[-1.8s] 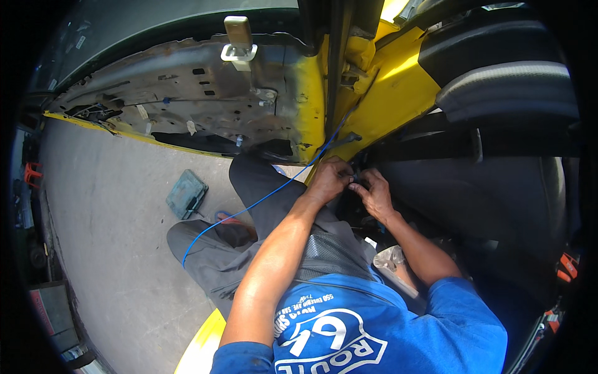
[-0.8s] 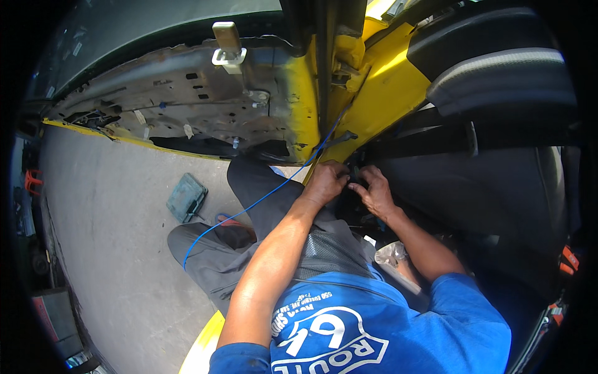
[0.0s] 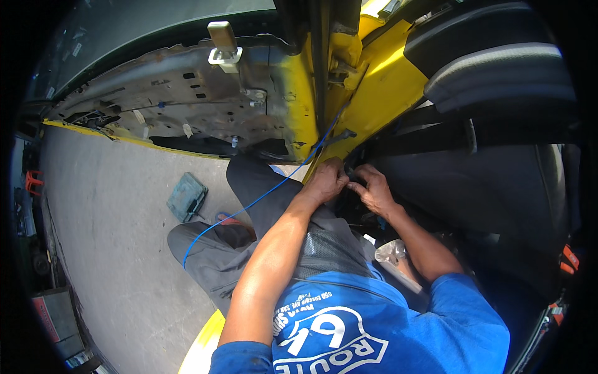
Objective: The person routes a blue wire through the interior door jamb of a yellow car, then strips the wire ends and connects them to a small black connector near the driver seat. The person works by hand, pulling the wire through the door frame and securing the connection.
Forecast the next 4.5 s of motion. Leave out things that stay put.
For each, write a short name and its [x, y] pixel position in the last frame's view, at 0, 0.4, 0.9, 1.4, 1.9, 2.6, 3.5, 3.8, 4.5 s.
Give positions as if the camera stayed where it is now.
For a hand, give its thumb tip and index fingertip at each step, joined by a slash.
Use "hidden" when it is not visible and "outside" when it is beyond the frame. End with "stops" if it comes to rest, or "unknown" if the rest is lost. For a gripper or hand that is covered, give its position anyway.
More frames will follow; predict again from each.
right hand: [352, 187]/[354, 174] [357, 185]/[356, 170] [354, 180]/[351, 178] [349, 173]/[350, 174] [351, 177]/[350, 176] [354, 180]/[352, 177] [355, 176]/[356, 169] stops

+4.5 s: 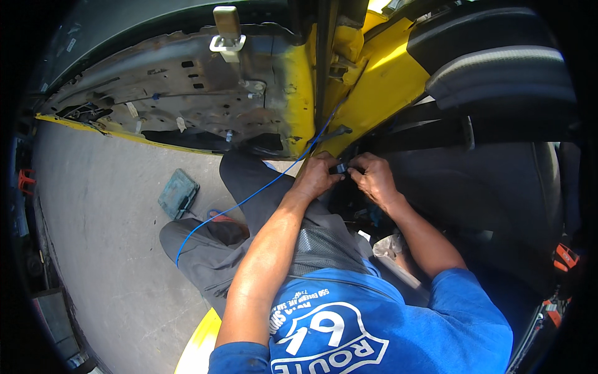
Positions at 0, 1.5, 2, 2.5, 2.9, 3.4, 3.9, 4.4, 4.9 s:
black electrical tape roll: [340, 168] [344, 177] [342, 179] [340, 182] stops
left hand: [340, 179]/[338, 163] [337, 175]/[340, 164] [336, 179]/[343, 167] [334, 181]/[343, 169] [333, 182]/[343, 172] stops
right hand: [351, 171]/[351, 166] [346, 188]/[345, 172] [344, 192]/[348, 178] [344, 194]/[346, 181] [344, 195]/[345, 183] [347, 187]/[347, 181] [353, 191]/[350, 184] [347, 197]/[350, 183] [347, 197]/[350, 185]

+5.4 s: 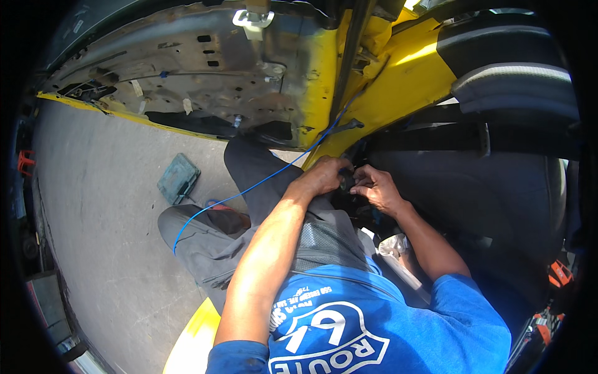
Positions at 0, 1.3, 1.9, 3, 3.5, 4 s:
right hand: [352, 192]/[355, 179] [353, 191]/[354, 180] [352, 194]/[352, 187] [357, 192]/[358, 187] [360, 182]/[361, 176] [354, 179]/[348, 175]

